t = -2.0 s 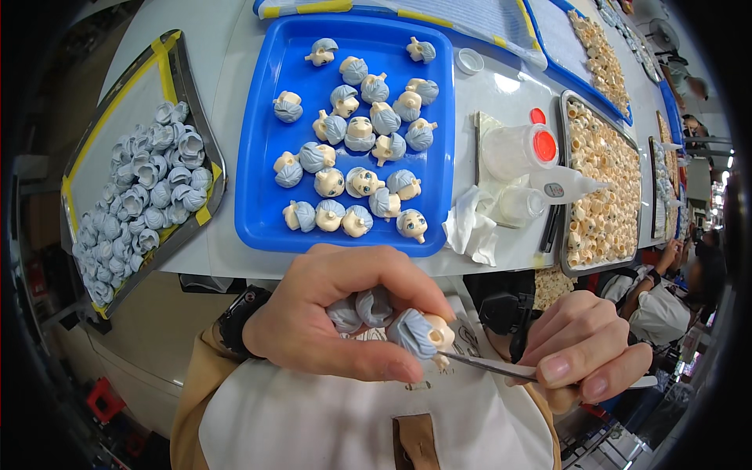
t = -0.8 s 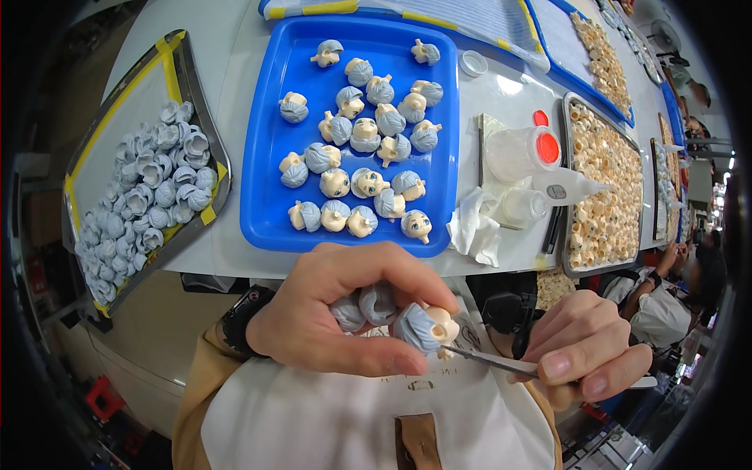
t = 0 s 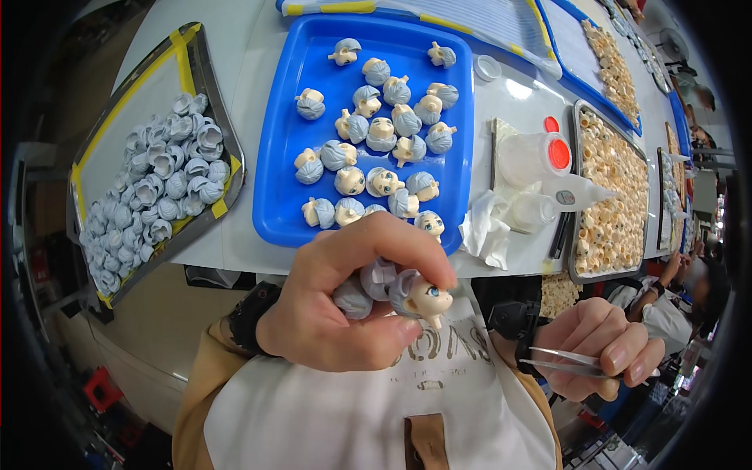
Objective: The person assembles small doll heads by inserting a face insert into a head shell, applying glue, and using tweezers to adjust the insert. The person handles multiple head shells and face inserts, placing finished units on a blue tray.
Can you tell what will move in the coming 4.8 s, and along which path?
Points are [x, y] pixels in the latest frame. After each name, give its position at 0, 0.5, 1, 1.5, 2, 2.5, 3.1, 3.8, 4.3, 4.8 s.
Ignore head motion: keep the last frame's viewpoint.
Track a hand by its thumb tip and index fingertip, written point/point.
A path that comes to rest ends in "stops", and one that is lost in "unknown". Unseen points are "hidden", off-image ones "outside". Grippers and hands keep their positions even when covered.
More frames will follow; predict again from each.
metal tweezers: [570, 363] [556, 369] [556, 369] [596, 304] [550, 268] [550, 251] [556, 252] [590, 263] [511, 215] [495, 194]
cream doll face insert: [430, 300] [417, 306] [441, 313] [398, 302] [407, 297] [408, 294] [408, 292] [412, 290] [400, 282] [415, 289]
blue-grey head shell: [403, 293] [390, 299] [412, 314] [372, 308] [384, 303] [381, 295] [381, 293] [385, 291] [374, 285] [389, 292]
blue-grey head shell: [377, 278] [366, 286] [381, 298] [357, 288] [372, 285] hidden hidden hidden hidden hidden
left hand: [399, 329]/[432, 273] [383, 333]/[419, 288] [413, 351]/[440, 289] [379, 348]/[400, 276] [393, 343]/[405, 269] [393, 335]/[405, 265] [393, 332]/[403, 261] [398, 327]/[410, 261] [386, 320]/[399, 256] [400, 333]/[415, 263]
right hand: [593, 401]/[625, 375] [580, 401]/[617, 378] [578, 401]/[616, 380] [578, 300]/[596, 304] [541, 253]/[538, 244] [540, 243]/[540, 223] [544, 245]/[547, 226] [574, 262]/[588, 256] [504, 256]/[504, 216] [577, 288]/[594, 260]

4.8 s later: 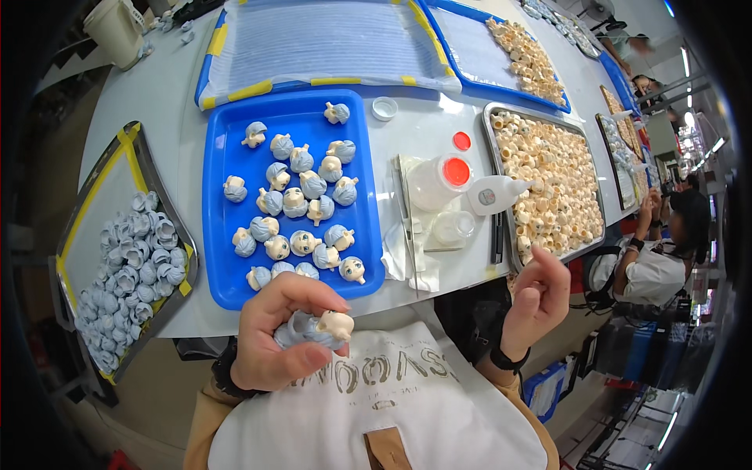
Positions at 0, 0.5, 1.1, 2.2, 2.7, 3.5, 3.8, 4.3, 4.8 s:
cream doll face insert: [336, 325] [334, 296] hidden [342, 363] [389, 347] [393, 346] [394, 345] hidden hidden
blue-grey head shell: [315, 331] [315, 306] hidden hidden hidden hidden hidden hidden hidden
assembled blue-haired doll head: [305, 273] [305, 273] [305, 273] [305, 273] [309, 274] [328, 291] [355, 365] [380, 391] [367, 379]
blue-grey head shell: [287, 336] [277, 317] hidden hidden hidden hidden [271, 377] [298, 385] [293, 383]
left hand: [330, 362]/[335, 305] [336, 330]/[324, 274] [354, 415]/[372, 375] [350, 386]/[343, 367] [308, 302]/[306, 271] [315, 313]/[313, 300] [342, 384]/[338, 373] [358, 395]/[360, 350] [358, 403]/[364, 344]
right hand: [515, 287]/[528, 256] [420, 343]/[431, 310] [370, 413]/[373, 389] [362, 367]/[346, 361] [391, 345]/[379, 339] [395, 327]/[380, 315] [354, 394]/[347, 339] [379, 418]/[340, 362] [364, 404]/[361, 357]

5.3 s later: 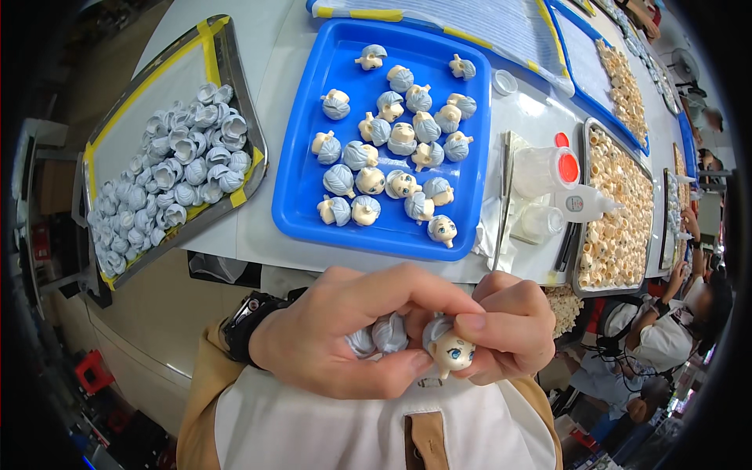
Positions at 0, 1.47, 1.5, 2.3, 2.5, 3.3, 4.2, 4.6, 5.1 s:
cream doll face insert: hidden hidden hidden [580, 244] [572, 228] [563, 229] [448, 292] [470, 310] [446, 247]
blue-grey head shell: hidden hidden hidden [282, 234] [345, 258] [394, 282] [434, 285] [477, 308] [444, 236]
assembled blue-haired doll head: [450, 345] [399, 203] stops
blue-grey head shell: [390, 333] [367, 297] [377, 313] hidden hidden hidden hidden [433, 247] [338, 206]
blue-grey head shell: [361, 342] [349, 311] [358, 328] [343, 308] [338, 301] [338, 285] [366, 282] [451, 280] [322, 240]
left hand: [424, 362]/[463, 308] [420, 309]/[427, 246] [429, 334]/[441, 272] [302, 269]/[302, 196] [320, 283]/[371, 240] [359, 303]/[393, 244] [427, 285]/[447, 246] [431, 273]/[454, 210] [318, 166]/[349, 159]
right hand: [427, 372]/[452, 322] [475, 317]/[502, 276] [477, 331]/[507, 320] [575, 262]/[588, 239] [569, 245]/[579, 223] [558, 247]/[573, 233] [448, 307]/[455, 281] [446, 283]/[453, 250] [443, 260]/[454, 214]

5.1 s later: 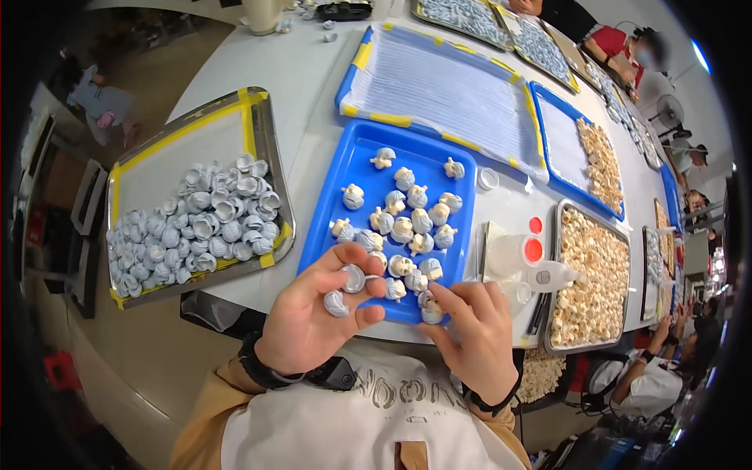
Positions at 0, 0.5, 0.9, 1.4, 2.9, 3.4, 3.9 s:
cream doll face insert: [431, 315] [406, 303] [386, 293] stops
blue-grey head shell: [430, 307] [410, 298] [394, 290] stops
blue-grey head shell: [351, 278] [348, 293] [372, 320] [334, 295] [402, 350] [412, 345] [388, 300]
cream doll face insert: hidden hidden hidden [576, 309] [413, 357] [424, 354] [491, 352]
blue-grey head shell: [336, 303] [332, 329] [355, 348] [329, 331] hidden [366, 346] [373, 327]
left hand: [339, 247]/[362, 244] [318, 269]/[362, 282] [360, 314]/[379, 298] [308, 254]/[356, 302] [407, 327]/[412, 335] [404, 358]/[422, 332] [372, 293]/[401, 294]
right hand: [429, 326]/[439, 290] [407, 333]/[409, 306] [570, 320]/[582, 306] [577, 318]/[581, 303] [412, 365]/[420, 345] [417, 363]/[439, 340] [489, 357]/[506, 335]

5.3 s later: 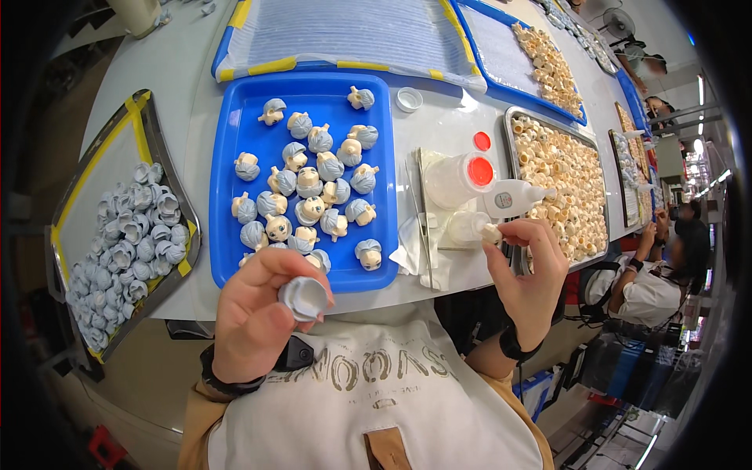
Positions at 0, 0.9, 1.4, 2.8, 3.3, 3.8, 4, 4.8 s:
blue-grey head shell: [304, 298] [355, 318] [355, 323] [346, 254] stops
cream doll face insert: [492, 234] [365, 324] [369, 326] hidden [348, 264] stops
blue-grey head shell: hidden [309, 314] hidden [257, 318] [293, 284] [295, 296] [303, 294] [355, 328]
cream doll face insert: hidden hidden hidden hidden hidden hidden [576, 242] [372, 334]
left hand: [281, 316]/[309, 267] [348, 325]/[358, 299] [334, 306]/[353, 296] [224, 316]/[274, 307] [268, 299]/[309, 269] [280, 315]/[287, 252] [298, 308]/[309, 257] [350, 343]/[372, 312]
right hand: [494, 245]/[508, 231] [366, 350]/[365, 310] [335, 344]/[341, 278] [353, 295]/[340, 232] [559, 249]/[570, 230] [562, 249]/[569, 233] [571, 248]/[582, 231] [366, 356]/[360, 315]

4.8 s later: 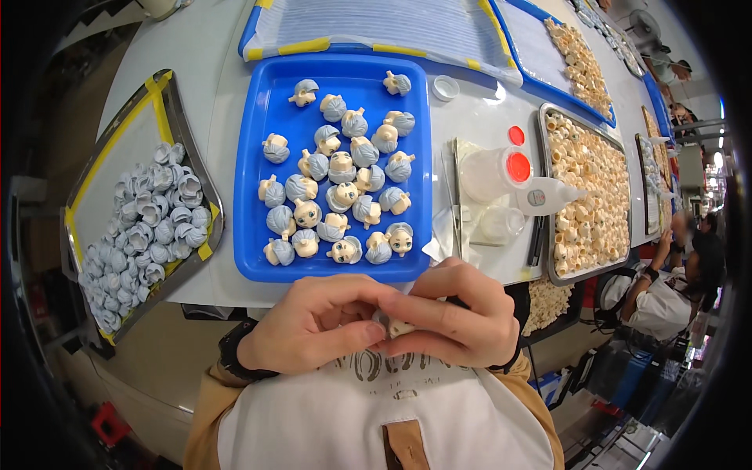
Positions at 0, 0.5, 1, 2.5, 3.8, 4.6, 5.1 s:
blue-grey head shell: [382, 321] [383, 331] [372, 328] [363, 300] [388, 305] [383, 324] [387, 334]
cream doll face insert: [399, 328] [398, 339] [379, 336] [519, 221] [408, 319] [397, 334] [401, 340]
left hand: [376, 337]/[400, 304] [381, 342]/[401, 313] [365, 345]/[392, 302] [351, 322]/[371, 265] [367, 320]/[385, 274] [366, 341]/[370, 276] [371, 336]/[379, 269]
right hand: [391, 350]/[390, 308] [384, 359]/[406, 318] [393, 338]/[389, 329] [519, 232]/[530, 214] [402, 333]/[414, 309] [394, 340]/[402, 327] [395, 352]/[399, 324]

